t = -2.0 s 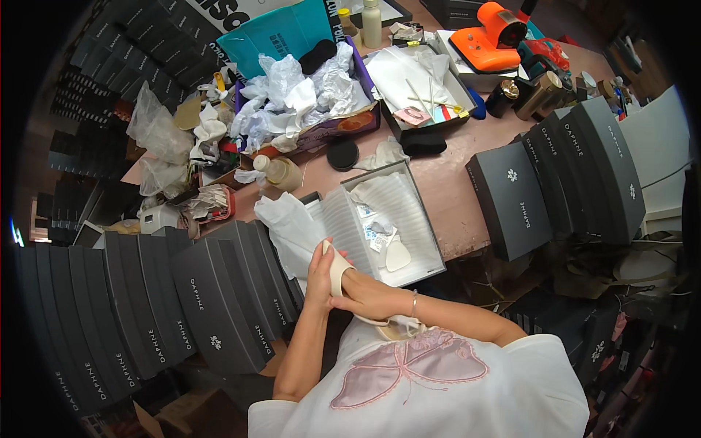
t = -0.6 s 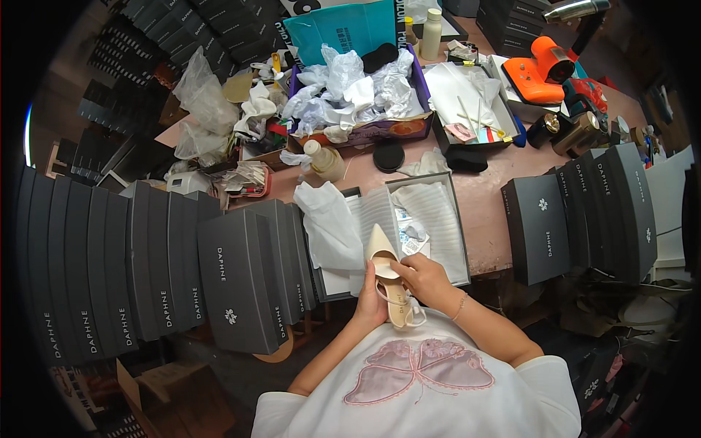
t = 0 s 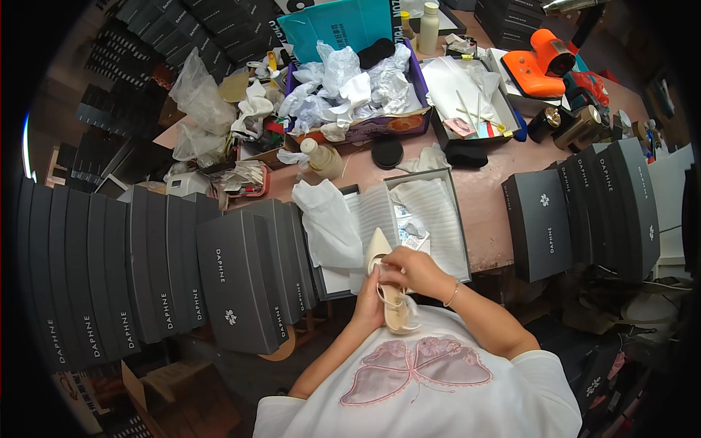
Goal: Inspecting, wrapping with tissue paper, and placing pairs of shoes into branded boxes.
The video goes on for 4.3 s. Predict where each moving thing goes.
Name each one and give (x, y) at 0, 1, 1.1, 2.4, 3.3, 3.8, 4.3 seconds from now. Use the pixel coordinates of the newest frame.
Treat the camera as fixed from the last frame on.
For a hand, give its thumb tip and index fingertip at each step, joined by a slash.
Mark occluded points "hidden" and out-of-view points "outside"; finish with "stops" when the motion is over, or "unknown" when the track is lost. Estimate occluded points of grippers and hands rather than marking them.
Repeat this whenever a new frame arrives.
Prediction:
cream high-heeled shoe: (389, 283) (388, 280) (375, 275) (339, 233) stops
cream high-heeled shoe: hidden hidden hidden hidden hidden (420, 251) (394, 268)
white tissue shoe bag: hidden hidden hidden hidden (414, 198) (412, 240) (382, 230)
white ribbed foam sheet: (405, 217) (405, 217) (405, 217) (419, 227) (479, 209) stops
left hand: (373, 266)/(390, 265) (372, 262)/(392, 265) (363, 263)/(383, 267) (427, 242)/(403, 226) (482, 320)/(495, 303) (410, 227)/(420, 224) (367, 231)/(400, 231)
right hand: (386, 271)/(388, 259) (379, 259)/(377, 230) (398, 245)/(397, 218) (449, 236)/(449, 221) (431, 211)/(423, 186) (414, 221)/(417, 213) (421, 253)/(421, 246)

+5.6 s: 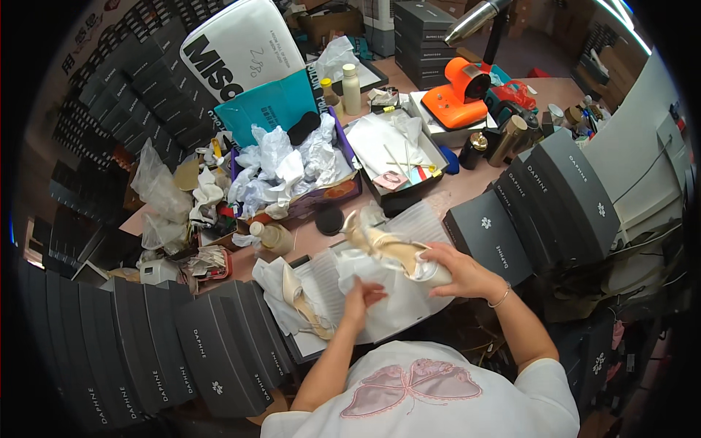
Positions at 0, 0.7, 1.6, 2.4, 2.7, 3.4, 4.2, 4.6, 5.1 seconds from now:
cream high-heeled shoe: (396, 252) (344, 325) (358, 318) (361, 320) (364, 322) (344, 324) (348, 314) (353, 328) (356, 335)
white tissue shoe bag: (378, 287) (330, 282) stops
white toe insert: hidden hidden hidden hidden hidden (338, 315) (377, 258) stops
clear plastic shoe support: hidden (340, 310) (352, 308) (352, 309) (359, 314) (372, 274) stops
left hand: (360, 277)/(378, 281) (345, 325)/(344, 309) (357, 321)/(342, 306) (362, 326)/(344, 310) (365, 328)/(349, 311) (346, 336)/(335, 318) (326, 318)/(345, 303) (318, 294)/(329, 292) (318, 298)/(327, 294)
right hand: (434, 295)/(423, 255) (350, 311)/(345, 304) (364, 315)/(361, 302) (358, 316)/(351, 300) (365, 324)/(358, 305) (376, 274)/(372, 266) (337, 320)/(340, 308) (324, 334)/(334, 322) (329, 345)/(336, 326)

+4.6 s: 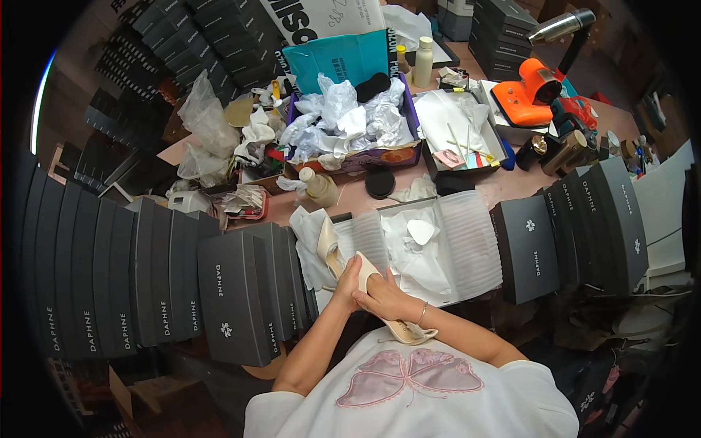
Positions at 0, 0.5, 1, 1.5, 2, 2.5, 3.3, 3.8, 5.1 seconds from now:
cream high-heeled shoe: (381, 296) (383, 303) (389, 290) (391, 292) (381, 292) (383, 292) (385, 285) (384, 282) (422, 263)
white toe insert: (421, 231) (421, 231) (418, 227) (385, 277) (377, 284) (381, 282) (382, 276) hidden hidden
clear plastic shoe support: (412, 244) (412, 244) (411, 244) (410, 244) (409, 244) (414, 246) (420, 248) (392, 281) (424, 252)
left hand: (354, 253)/(365, 254) (354, 257)/(362, 255) (376, 282)/(392, 277) (382, 286)/(395, 283) (380, 295)/(382, 282) (382, 299)/(376, 284) (383, 291)/(379, 279) (383, 290)/(378, 274) (331, 272)/(338, 259)
right hand: (353, 295)/(363, 285) (355, 308)/(364, 290) (427, 239)/(424, 233) (387, 286)/(385, 273) (415, 247)/(415, 239) (411, 252)/(411, 217) (418, 255)/(420, 246) (399, 290)/(399, 276) (425, 278)/(414, 269)

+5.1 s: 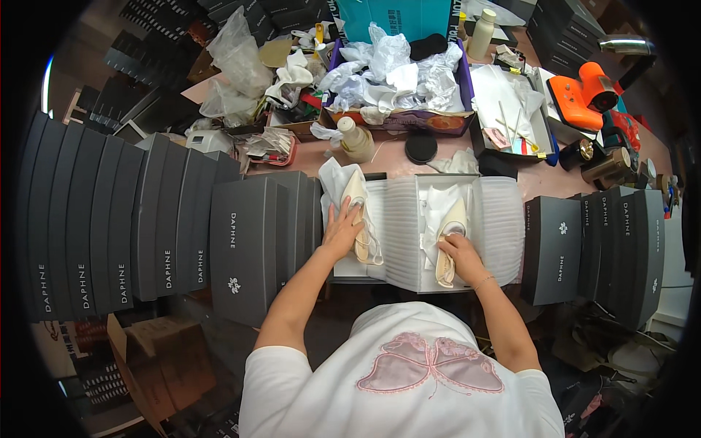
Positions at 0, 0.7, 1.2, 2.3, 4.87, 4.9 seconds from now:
cream high-heeled shoe: (359, 214) (403, 223) (406, 245) (441, 273) (441, 279) (457, 264)
cream high-heeled shoe: (450, 241) (438, 215) (437, 243) (510, 218) stops
white tissue shoe bag: (333, 188) (333, 188) (333, 188) (333, 188) (440, 270) (455, 269)
left hand: (353, 233)/(363, 221) (394, 249)/(403, 239) (399, 265)/(406, 258) (445, 285)/(440, 273) (431, 345)/(451, 342) (439, 350)/(459, 345)
right hand: (450, 256)/(440, 246) (437, 256)/(430, 248) (433, 280)/(426, 273) (477, 247)/(475, 216) (417, 261)/(405, 246) (428, 260)/(416, 245)

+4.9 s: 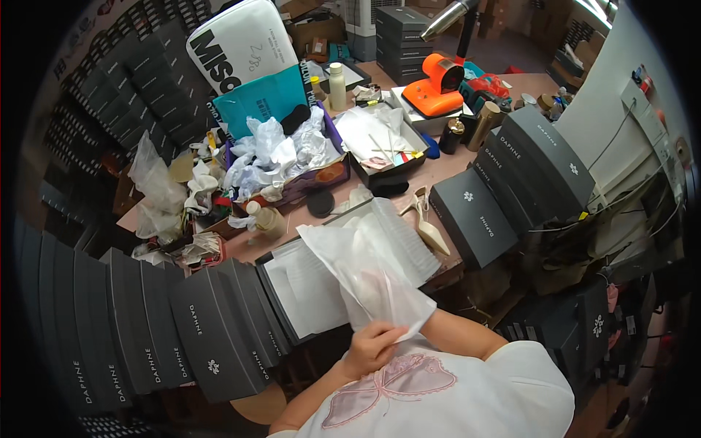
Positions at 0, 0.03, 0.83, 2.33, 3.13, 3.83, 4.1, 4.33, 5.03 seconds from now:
cream high-heeled shoe: (372, 285) (379, 267) (470, 204) stops
cream high-heeled shoe: (427, 224) (427, 224) (427, 224) (427, 280) (402, 267) (392, 250) (396, 252) (388, 246) (342, 246)
white tissue shoe bag: (365, 276) (377, 270) (473, 216) stops
white tissue shoe bag: hidden hidden (403, 210) (373, 229) (322, 237) (371, 234) (385, 243) (387, 250) (350, 249)
left hand: (400, 343)/(412, 329) (410, 344)/(422, 328) (398, 261)/(399, 252) (396, 292)/(398, 287) (356, 269)/(367, 247) (401, 287)/(414, 261) (424, 304)/(436, 286) (387, 292)/(361, 268) (346, 276)/(352, 269)
right hand: (348, 282)/(335, 277) (356, 278)/(343, 273) (430, 239)/(429, 210) (445, 260)/(418, 272) (424, 264)/(394, 258) (408, 246)/(389, 242) (390, 258)/(372, 248) (378, 291)/(366, 271) (365, 290)/(351, 275)

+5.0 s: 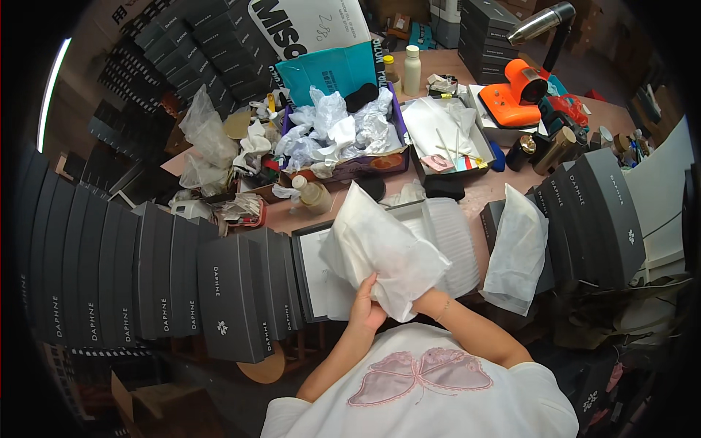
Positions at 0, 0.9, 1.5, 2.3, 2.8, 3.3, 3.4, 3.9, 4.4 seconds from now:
cream high-heeled shoe: (518, 235) (518, 235) (535, 239) (479, 258) (484, 271) (405, 281) (396, 263) (407, 250) hidden
cream high-heeled shoe: (378, 241) (386, 262) hidden hidden hidden hidden hidden hidden hidden
white tissue shoe bag: (516, 250) (516, 250) (533, 243) (481, 258) (487, 271) (403, 280) (394, 261) (403, 250) hidden
white tissue shoe bag: (383, 250) (374, 264) (406, 293) hidden hidden hidden hidden hidden hidden
gray DAPHNE shoebox lid: (322, 272) (322, 272) (322, 272) (322, 272) (322, 272) (322, 272) (322, 272) (326, 272) (396, 251)
gray shoebox base with white interior: (403, 246) (403, 246) (403, 246) (403, 246) (403, 246) (403, 246) (403, 246) (403, 246) (401, 266)
left hand: (373, 273)/(382, 267) (387, 301)/(389, 287) (435, 261)/(429, 255) (459, 270)/(461, 266) (449, 267)/(465, 280) (379, 263)/(364, 230) (374, 244)/(348, 226) (364, 288)/(353, 281) (379, 297)/(379, 283)
right hand: (388, 293)/(379, 275) (412, 297)/(412, 274) (551, 260)/(551, 238) (491, 285)/(491, 233) (487, 269)/(476, 254) (430, 319)/(426, 284) (406, 293)/(410, 258) (471, 278)/(469, 277) (432, 252)/(431, 238)

